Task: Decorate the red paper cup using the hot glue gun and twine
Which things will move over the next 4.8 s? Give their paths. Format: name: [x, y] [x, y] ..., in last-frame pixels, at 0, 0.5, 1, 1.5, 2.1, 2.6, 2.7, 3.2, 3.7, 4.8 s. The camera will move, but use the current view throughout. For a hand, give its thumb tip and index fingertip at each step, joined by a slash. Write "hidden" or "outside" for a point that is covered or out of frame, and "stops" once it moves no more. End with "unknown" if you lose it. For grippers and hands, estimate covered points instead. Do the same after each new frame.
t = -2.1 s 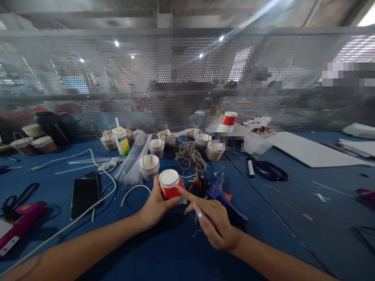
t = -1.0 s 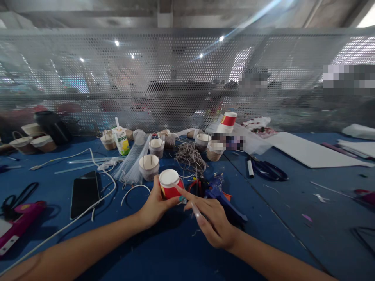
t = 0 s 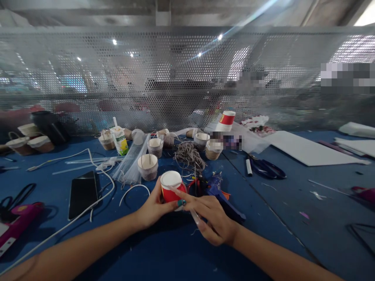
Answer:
left hand: [180, 202]/[172, 173] [180, 202]/[173, 173] [180, 203]/[174, 174] [180, 203]/[175, 174] [180, 202]/[173, 174] [180, 199]/[171, 173] [180, 200]/[173, 174] [179, 201]/[173, 174] [179, 202]/[172, 174] [179, 204]/[176, 182]
right hand: [195, 216]/[185, 215] [197, 218]/[186, 216] [198, 221]/[188, 219] [200, 223]/[187, 216] [195, 224]/[183, 216] [197, 223]/[184, 214] [195, 225]/[182, 213] [190, 223]/[179, 210] [191, 223]/[182, 209] [194, 223]/[184, 210]

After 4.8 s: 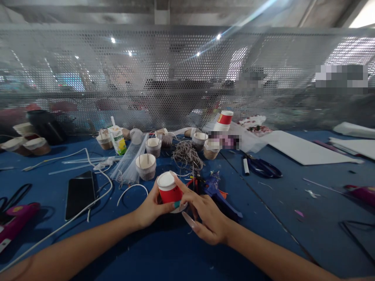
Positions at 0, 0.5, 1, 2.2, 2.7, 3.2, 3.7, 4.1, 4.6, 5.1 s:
red and white paper cup: [169, 190] [170, 190] [174, 193] [173, 193] [172, 193] [161, 180] [162, 180] [157, 174] [161, 178] [150, 170]
left hand: [177, 203]/[174, 181] [179, 204]/[175, 178] [176, 202]/[176, 183] [178, 201]/[176, 181] [178, 201]/[175, 178] [170, 187]/[158, 170] [169, 189]/[158, 169] [167, 182]/[156, 168] [159, 182]/[167, 186] [155, 175]/[156, 174]
right hand: [191, 222]/[182, 209] [187, 221]/[182, 200] [197, 203]/[195, 198] [184, 219]/[184, 208] [186, 211]/[188, 205] [215, 181]/[207, 190] [189, 188]/[184, 182] [185, 239]/[172, 226] [205, 159]/[206, 161] [178, 210]/[182, 224]

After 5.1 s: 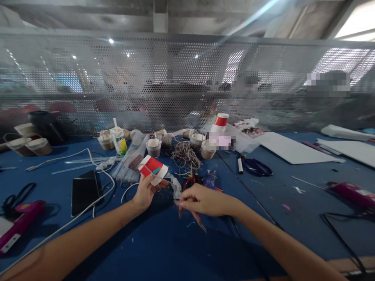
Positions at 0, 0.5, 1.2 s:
red and white paper cup: [152, 169] [160, 172] [149, 173]
blue hot glue gun: [210, 182] [210, 182] [219, 179]
left hand: [157, 173]/[157, 173] [162, 173]/[164, 170] [160, 179]/[149, 165]
right hand: [179, 205]/[181, 218] [195, 194]/[200, 186] [223, 187]/[224, 178]

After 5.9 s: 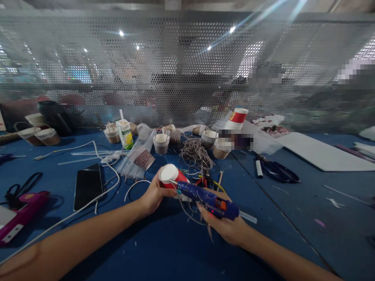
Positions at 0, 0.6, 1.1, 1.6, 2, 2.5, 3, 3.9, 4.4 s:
red and white paper cup: [172, 179] [173, 180] [170, 176] [174, 181] [177, 184] [179, 185] [181, 189] [183, 191] [184, 192]
blue hot glue gun: hidden [213, 194] [208, 177] [232, 198] stops
left hand: [178, 193]/[175, 165] [176, 193]/[174, 170] [176, 185]/[169, 165] [184, 191]/[175, 173] [186, 197]/[178, 174] [186, 199]/[181, 176] [187, 203]/[182, 177] [186, 207]/[184, 179] [185, 207]/[184, 179]

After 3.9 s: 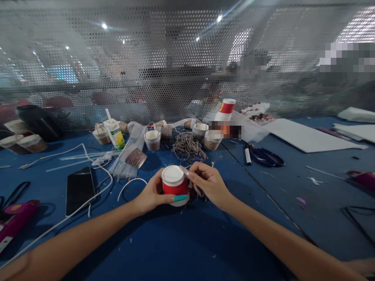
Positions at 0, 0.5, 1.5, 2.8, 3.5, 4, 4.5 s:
red and white paper cup: [175, 184] [176, 185] [167, 175] [167, 175] [169, 182] [169, 180] [166, 176]
blue hot glue gun: [219, 186] [219, 186] [219, 186] [219, 186] [219, 186] [219, 186] [201, 174]
left hand: [178, 199]/[176, 173] [177, 200]/[176, 173] [176, 186]/[164, 164] [174, 185]/[167, 164] [175, 197]/[170, 169] [168, 183]/[172, 170] [173, 190]/[172, 171]
right hand: [186, 171]/[193, 179] [186, 171]/[193, 179] [208, 164]/[201, 163] unknown

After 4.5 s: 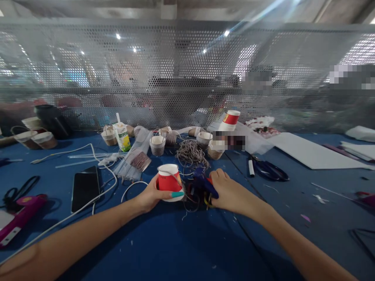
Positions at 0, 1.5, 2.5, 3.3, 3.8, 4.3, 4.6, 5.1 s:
red and white paper cup: [170, 182] [173, 187] [177, 161] [197, 173] [180, 170] [173, 182] stops
blue hot glue gun: [203, 182] [214, 172] [242, 158] [237, 166] [244, 162] [219, 188] [218, 192] [218, 192]
left hand: [176, 196]/[175, 176] [178, 196]/[177, 176] [184, 165]/[178, 155] [197, 188]/[208, 165] [186, 186]/[184, 163] [175, 197]/[175, 171] stops
right hand: [216, 194]/[211, 185] [207, 172]/[203, 182] [231, 158]/[225, 163] [234, 161]/[225, 171] [234, 163]/[224, 169] [203, 191]/[215, 215] [201, 194]/[217, 221] [200, 195]/[217, 220]

